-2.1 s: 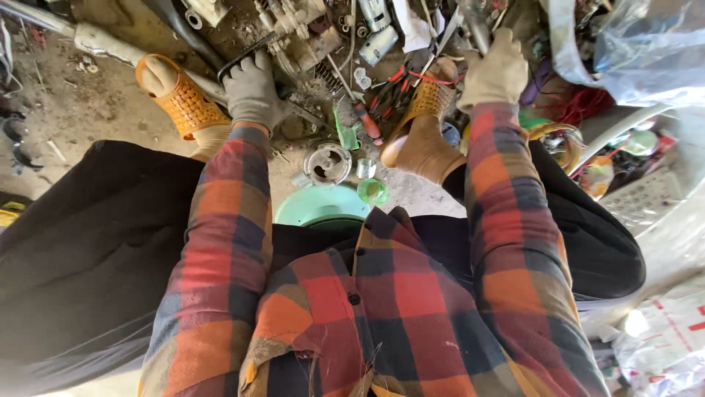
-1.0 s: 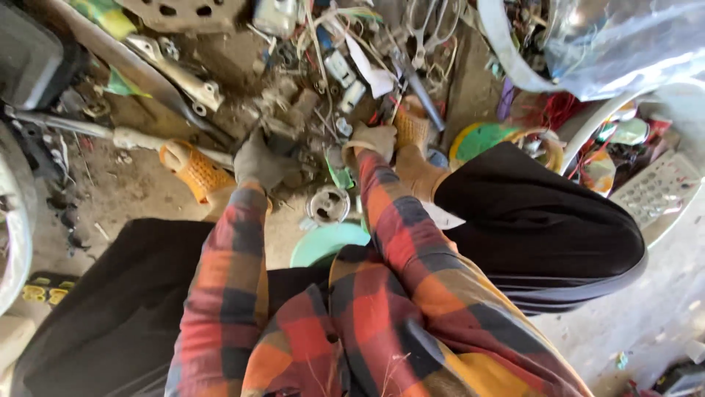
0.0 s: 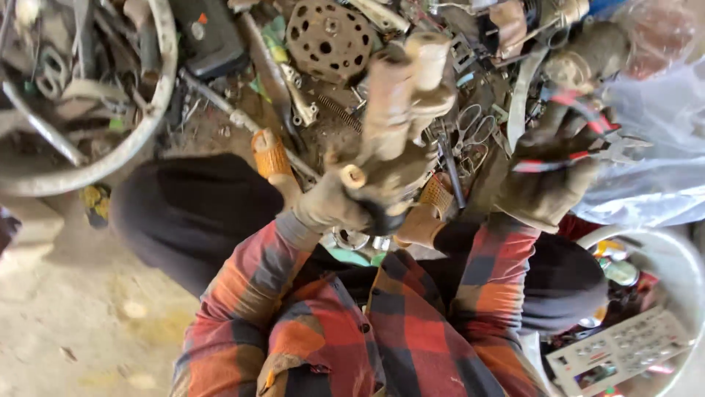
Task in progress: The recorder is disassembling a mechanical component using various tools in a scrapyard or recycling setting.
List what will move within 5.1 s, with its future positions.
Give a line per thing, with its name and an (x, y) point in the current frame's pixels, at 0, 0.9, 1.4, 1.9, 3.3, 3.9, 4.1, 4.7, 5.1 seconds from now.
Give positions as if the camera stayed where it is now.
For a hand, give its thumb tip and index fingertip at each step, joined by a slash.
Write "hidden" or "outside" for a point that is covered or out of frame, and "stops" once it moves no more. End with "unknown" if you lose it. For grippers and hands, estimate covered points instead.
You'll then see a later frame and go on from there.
rusty metal pump assembly with black base: (397, 127) (345, 162) (354, 166) (367, 175) (337, 159) (383, 187) (365, 167) (341, 145) (342, 148)
red and black handled pliers: (584, 139) (443, 216) (417, 212) (425, 221) (427, 205) (422, 228) (440, 197) (410, 175) (411, 190)
left hand: (360, 226)/(378, 148) (367, 244)/(351, 170) (375, 245)/(327, 163) (381, 257)/(330, 172) (371, 237)/(320, 164) (371, 281)/(367, 189) (378, 259)/(361, 178) (367, 219)/(336, 162) (366, 213)/(329, 154)
right hand: (572, 144)/(590, 116) (447, 223)/(441, 204) (453, 221)/(431, 170) (442, 214)/(422, 192) (437, 220)/(438, 183) (422, 193)/(426, 182) (430, 183)/(425, 168) (417, 186)/(420, 180) (417, 200)/(414, 177)

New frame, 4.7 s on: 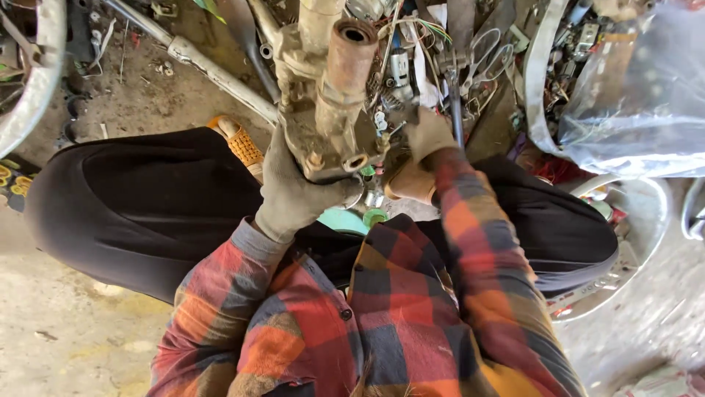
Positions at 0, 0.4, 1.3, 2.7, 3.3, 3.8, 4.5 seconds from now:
rusty metal pump assembly with black base: (325, 88) (326, 91) (340, 102) (346, 116) (335, 112) (370, 138) (343, 121)
red and black handled pliers: (405, 116) (409, 147) (414, 157) (412, 166) (406, 153) (425, 165) (400, 156)
left hand: (359, 184)/(319, 110) (356, 175)/(309, 100) (365, 188)/(323, 118) (366, 203)/(327, 121) (363, 182)/(307, 116) (370, 227)/(356, 149) (360, 180)/(300, 128)
right hand: (412, 128)/(415, 120) (417, 157)/(415, 127) (412, 185)/(425, 129) (411, 167)/(417, 130) (418, 168)/(422, 129) (432, 141)/(427, 120) (407, 172)/(414, 135)

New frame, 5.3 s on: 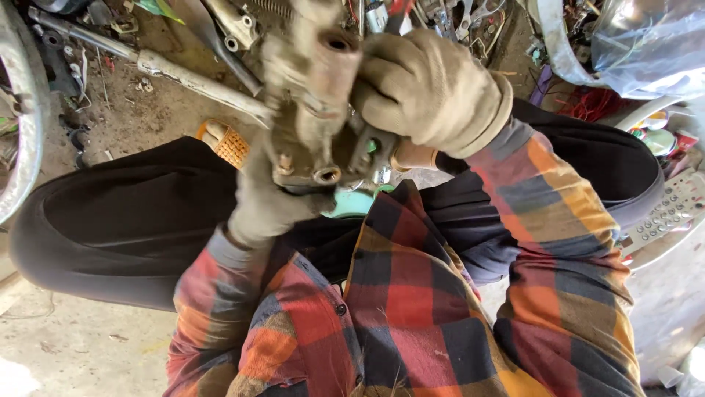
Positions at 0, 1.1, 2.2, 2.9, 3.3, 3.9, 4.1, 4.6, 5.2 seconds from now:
rusty metal pump assembly with black base: (311, 99) (291, 88) (284, 90) (289, 91) (303, 95) (300, 91) (292, 91) (302, 95) (290, 94)
red and black handled pliers: (377, 138) hidden hidden (390, 92) stops
left hand: (337, 201)/(298, 124) (339, 172)/(279, 103) (337, 178)/(278, 105) (335, 187)/(281, 110) (341, 189)/(285, 108) (341, 184)/(288, 107) (342, 188)/(290, 111) (341, 191)/(287, 103) (335, 185)/(283, 108)
right hand: (374, 95)/(365, 81) (356, 145)/(353, 102) (348, 135)/(337, 21) (351, 164)/(355, 19) (334, 159)/(352, 7) (372, 115)/(376, 12) (356, 110)/outside (340, 141)/(339, 31) (357, 113)/(359, 7)

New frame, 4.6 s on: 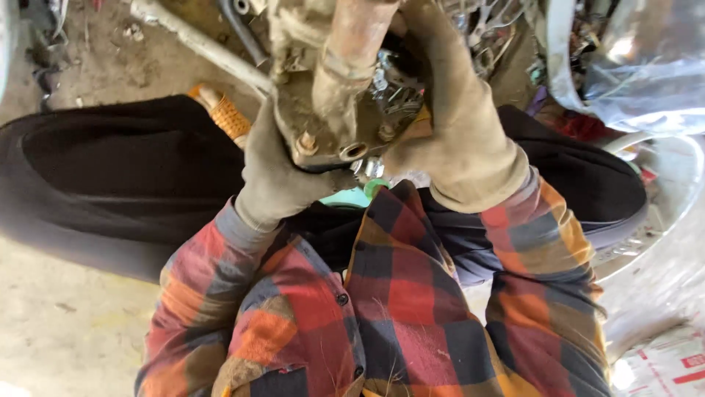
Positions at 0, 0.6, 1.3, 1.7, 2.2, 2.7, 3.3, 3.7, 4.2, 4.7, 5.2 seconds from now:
rusty metal pump assembly with black base: (328, 75) (315, 72) (328, 70) (308, 77) (328, 79) (318, 83) (324, 82) (322, 78) (320, 79) (325, 79) (338, 81)
left hand: (355, 180)/(310, 82) (350, 173)/(304, 86) (356, 177)/(311, 89) (351, 180)/(303, 94) (351, 180)/(307, 88) (352, 184)/(306, 89) (356, 181)/(319, 90) (356, 172)/(320, 96) (355, 174)/(316, 92) (358, 172)/(318, 92) (357, 155)/(337, 89)
right hand: (367, 128)/(388, 12) (387, 102)/outside (392, 107)/outside (373, 130)/(412, 8) (392, 88)/(414, 18) (421, 70)/(462, 3) (402, 124)/(396, 90) (395, 137)/(388, 77) (397, 136)/(381, 72) (400, 128)/(396, 60) (405, 105)/(388, 59)

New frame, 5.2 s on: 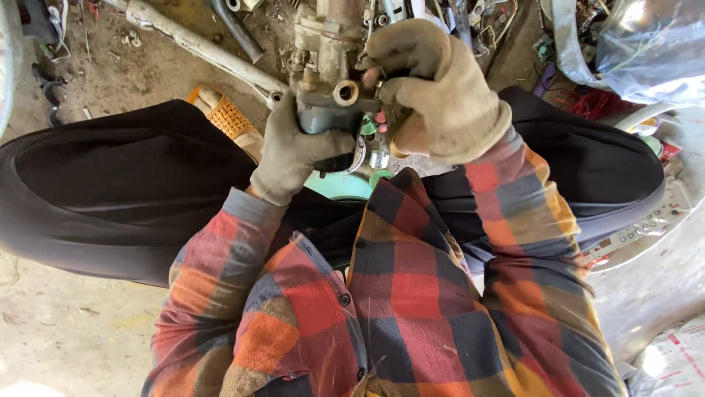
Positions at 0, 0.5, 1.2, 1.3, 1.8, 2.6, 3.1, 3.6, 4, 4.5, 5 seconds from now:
rusty metal pump assembly with black base: (328, 72) (314, 87) (305, 73) (305, 72) (307, 67) (298, 67) (297, 65) stops
left hand: (351, 146)/(329, 80) (315, 93)/(317, 93) (311, 95)/(308, 64) (311, 92)/(308, 64) (307, 91)/(306, 60) (301, 85)/(295, 62) (294, 91)/(295, 67) (300, 87)/(297, 66) stops
right hand: (396, 92)/(375, 45) (336, 63)/(339, 49) (317, 65)/(317, 61) (316, 63)/(316, 59) (313, 56)/(312, 57) (309, 60)/(312, 53) (301, 59)/(302, 63) (315, 51)/(316, 51) (308, 70)/(306, 55) (308, 63)/(307, 47) (302, 47)/(306, 31)

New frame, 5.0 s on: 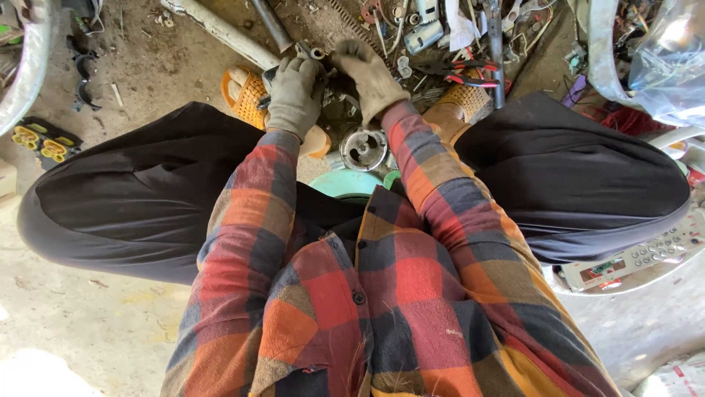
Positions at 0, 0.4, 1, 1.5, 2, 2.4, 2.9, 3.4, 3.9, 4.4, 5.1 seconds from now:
rusty metal pump assembly with black base: (315, 64) (313, 64) (316, 67) (320, 62) (310, 57) (313, 47) (334, 54) (334, 53) (332, 52) (327, 50) (329, 42)
red and black handled pliers: (457, 72) (457, 72) (457, 72) (457, 72) (457, 72) (457, 72) (457, 72) (457, 72) (457, 72) (466, 49) (453, 59)
left hand: (317, 87)/(314, 65) (318, 87)/(312, 67) (316, 88)/(309, 62) (323, 89)/(318, 62) (330, 99)/(329, 80) (340, 91)/(330, 76) (328, 61)/(294, 10) (309, 88)/(292, 30) (305, 82)/(300, 30) (302, 85)/(279, 28) (301, 64)/(281, 18)
right hand: (325, 52)/(330, 33) (333, 67)/(332, 44) (352, 60)/(349, 48) (340, 97)/(326, 69) (341, 54)/(335, 58) (347, 95)/(337, 80) (402, 72)/(402, 58) (367, 76)/(367, 67) (361, 117)/(347, 77) (392, 72)/(406, 61) (444, 62)/(454, 58)

